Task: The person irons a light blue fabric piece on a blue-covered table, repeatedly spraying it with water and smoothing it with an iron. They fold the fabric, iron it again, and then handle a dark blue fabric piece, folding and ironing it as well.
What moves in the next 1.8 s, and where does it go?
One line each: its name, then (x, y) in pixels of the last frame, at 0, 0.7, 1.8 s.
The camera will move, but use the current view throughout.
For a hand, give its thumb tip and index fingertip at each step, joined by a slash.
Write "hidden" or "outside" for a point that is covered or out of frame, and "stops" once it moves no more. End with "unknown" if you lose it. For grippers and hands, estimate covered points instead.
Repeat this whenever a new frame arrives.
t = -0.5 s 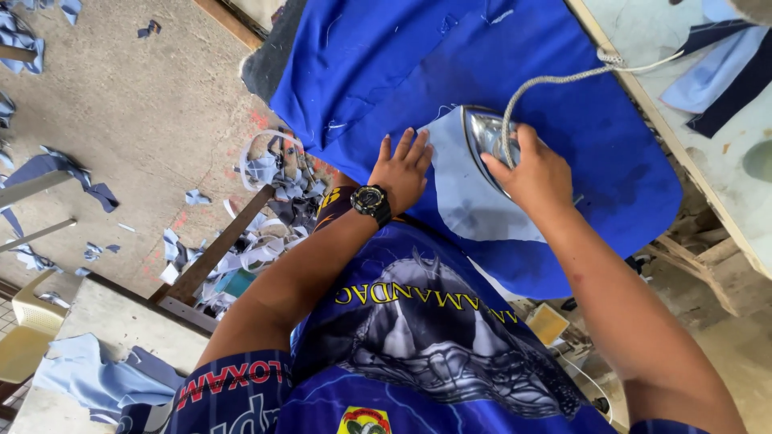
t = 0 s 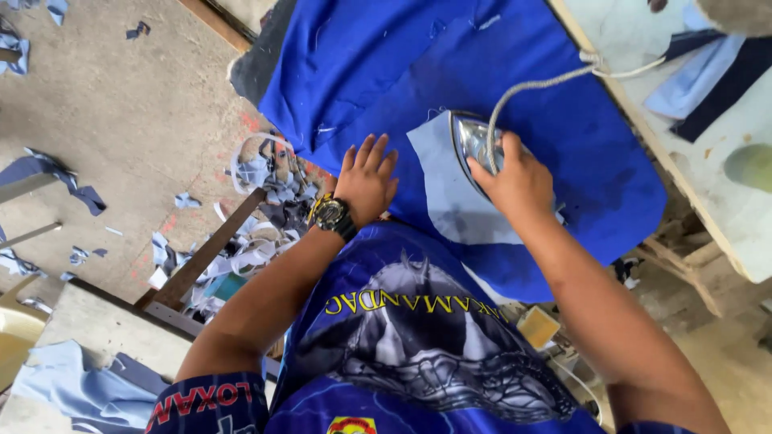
chrome clothes iron: (481, 152) (557, 219) (568, 235)
left hand: (396, 182)/(395, 151) (470, 164)/(480, 131) (453, 125)/(454, 127)
right hand: (466, 162)/(506, 142) (552, 228)/(584, 213) (566, 248)/(594, 231)

